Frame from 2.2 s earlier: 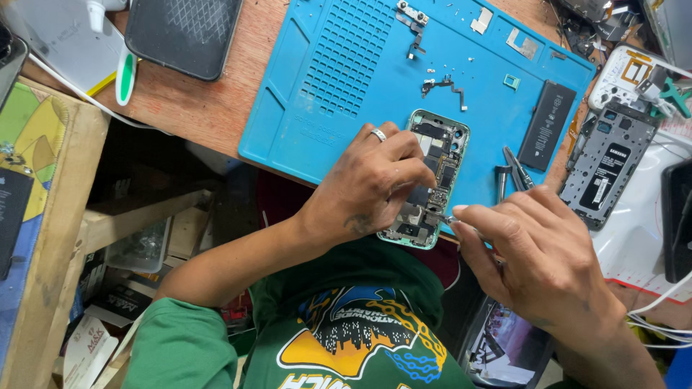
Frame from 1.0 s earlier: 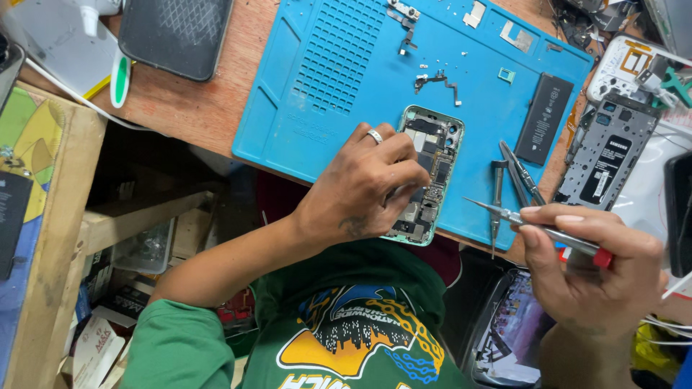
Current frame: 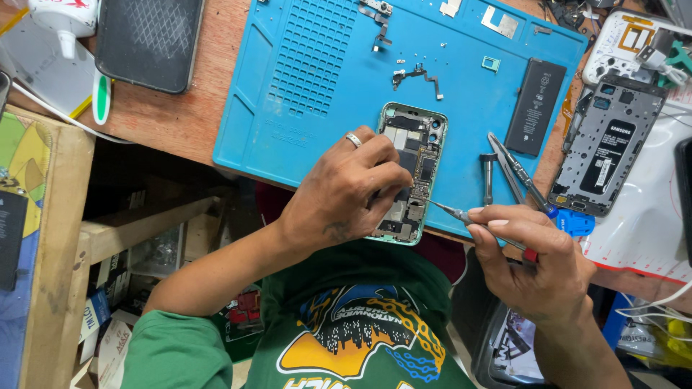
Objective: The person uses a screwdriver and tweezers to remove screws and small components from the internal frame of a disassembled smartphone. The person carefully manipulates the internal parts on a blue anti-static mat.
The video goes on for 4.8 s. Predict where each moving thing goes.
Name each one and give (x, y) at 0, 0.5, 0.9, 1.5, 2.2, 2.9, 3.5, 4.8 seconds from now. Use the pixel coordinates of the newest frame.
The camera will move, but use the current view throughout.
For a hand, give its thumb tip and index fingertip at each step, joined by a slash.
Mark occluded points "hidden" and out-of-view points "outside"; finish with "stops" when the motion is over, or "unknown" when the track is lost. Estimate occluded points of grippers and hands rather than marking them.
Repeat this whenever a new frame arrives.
silver precision screwdriver with red cap: (486, 229) (488, 229) (487, 230) (484, 229) (483, 230) (483, 228) (484, 231) (599, 69)
left hand: (395, 191)/(400, 187) (395, 190)/(399, 186) (394, 189)/(399, 187) (394, 190)/(398, 186) (394, 191)/(397, 187) (392, 189)/(395, 187) (393, 190)/(396, 188) (386, 171)/(392, 162)
right hand: (473, 228)/(506, 220) (476, 228)/(511, 223) (477, 231)/(512, 224) (473, 229)/(507, 224) (473, 229)/(507, 224) (472, 229)/(506, 222) (474, 231)/(508, 227) (590, 74)/(629, 79)

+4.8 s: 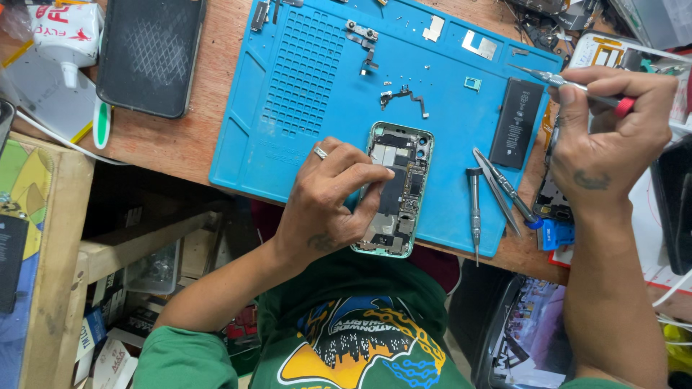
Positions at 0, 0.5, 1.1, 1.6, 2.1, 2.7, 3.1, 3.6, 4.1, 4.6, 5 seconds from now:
silver precision screwdriver with red cap: (573, 86) (538, 167) (480, 186) (481, 194) (481, 210) (493, 222) (482, 233) (475, 234) (438, 232) (446, 230) (448, 231)
left hand: (378, 186)/(383, 178) (394, 192)/(389, 177) (396, 207)/(396, 193) (398, 207)/(393, 196) (398, 207)/(391, 196) (389, 201)/(391, 187) (377, 192)/(387, 182) (375, 192)/(388, 184) stops
right hand: (566, 91)/(601, 95) (543, 166)/(585, 158) (493, 188)/(516, 178) (489, 193)/(516, 185) (483, 211)/(522, 199) (490, 221)/(532, 211) (478, 235)/(511, 224) (466, 235)/(497, 223) (442, 247)/(444, 223) (435, 238)/(445, 207) (441, 242)/(449, 210)

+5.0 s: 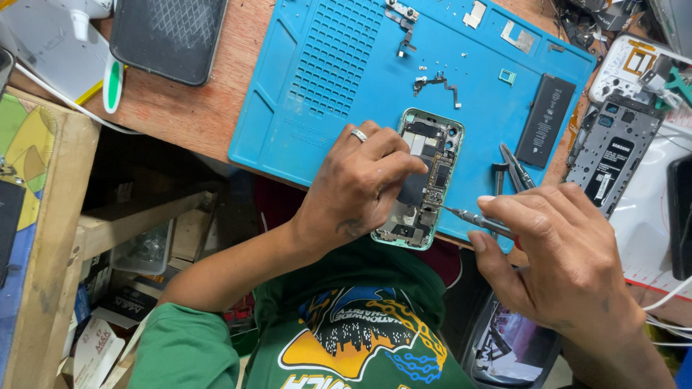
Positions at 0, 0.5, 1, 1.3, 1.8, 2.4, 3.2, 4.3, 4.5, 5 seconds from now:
silver precision screwdriver with red cap: (486, 224) (487, 224) (488, 223) (489, 225) (501, 240) (485, 246) (479, 247) (476, 252) (462, 244) (473, 250)
right hand: (474, 235)/(492, 202) (468, 231)/(491, 207) (469, 230)/(495, 199) (475, 233)/(492, 205) (480, 248)/(514, 213) (467, 254)/(490, 223) (466, 258)/(486, 218) (463, 261)/(477, 223) (464, 245)/(468, 224) (455, 258)/(476, 226)

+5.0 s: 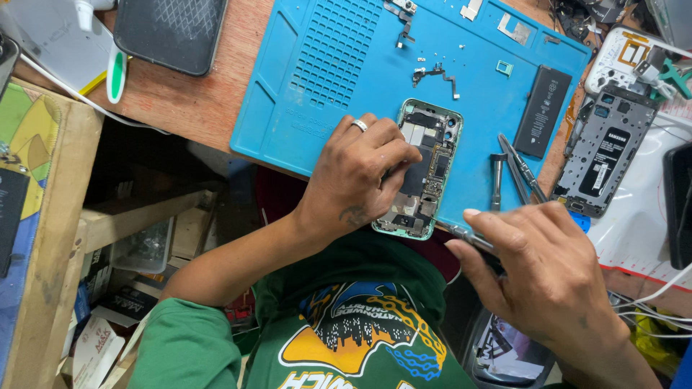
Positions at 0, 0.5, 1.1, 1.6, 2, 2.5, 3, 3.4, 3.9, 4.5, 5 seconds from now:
silver precision screwdriver with red cap: (475, 240) (472, 241) (463, 174) (370, 123) (373, 124) (446, 138) (451, 139) (453, 146) (448, 158) (444, 159) (455, 164)
left hand: (404, 167)/(411, 161) (403, 166)/(410, 162) (302, 113)/(308, 101) (283, 111)/(285, 100) (285, 110)/(289, 93) (365, 146)/(360, 110) (369, 151)/(363, 139) (371, 154)/(361, 145) (372, 159)/(359, 147) (372, 160)/(354, 148) (375, 164)/(355, 139)
right hand: (456, 249)/(478, 215) (451, 253)/(468, 221) (453, 179)/(487, 172) (368, 131)/(379, 128) (368, 130)/(380, 126) (440, 141)/(479, 129) (452, 144)/(484, 133) (452, 153)/(488, 136) (442, 162)/(482, 153) (441, 166)/(480, 152) (455, 171)/(495, 157)

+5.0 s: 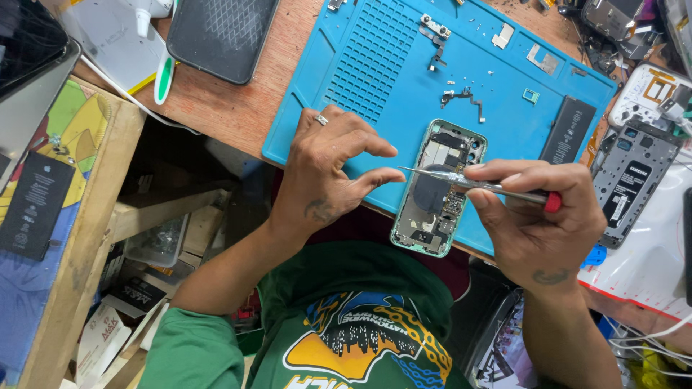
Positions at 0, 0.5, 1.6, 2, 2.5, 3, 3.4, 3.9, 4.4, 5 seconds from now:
silver precision screwdriver with red cap: (481, 186) (548, 243) (520, 245) (516, 249) (514, 238) (513, 232) (513, 233) (513, 232) (521, 234) (568, 238)
left hand: (402, 181)/(386, 156) (394, 165)/(387, 156) (389, 161)/(383, 158) (391, 164)/(385, 159) (421, 219)/(418, 193) (423, 230)/(422, 211) (422, 227)/(422, 211) (423, 226)/(421, 210) (422, 221)/(420, 209) (407, 195)/(435, 178)
right hand: (480, 193)/(522, 182) (539, 241)/(582, 238) (511, 246)/(542, 241) (505, 252)/(534, 245) (498, 248)/(518, 221) (502, 237)/(514, 208) (503, 234)/(514, 206) (493, 247)/(512, 213) (499, 241)/(539, 210) (551, 238)/(633, 222)

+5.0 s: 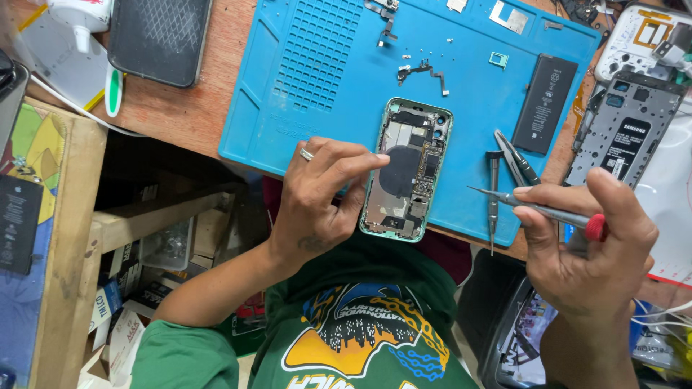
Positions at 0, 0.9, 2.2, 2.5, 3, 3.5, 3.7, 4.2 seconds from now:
silver precision screwdriver with red cap: (537, 209) hidden (478, 183) (479, 176) stops
left hand: (361, 179)/(380, 159) (400, 249)/(393, 211) (411, 247)/(416, 187) (414, 248)/(408, 186) (412, 248)/(402, 198) (410, 247)/(398, 201) stops
right hand: (521, 210)/(603, 184) (455, 193)/(467, 147) (460, 190)/(482, 148) (452, 208)/(449, 189) (439, 216)/(422, 188) (437, 221)/(421, 187) stops

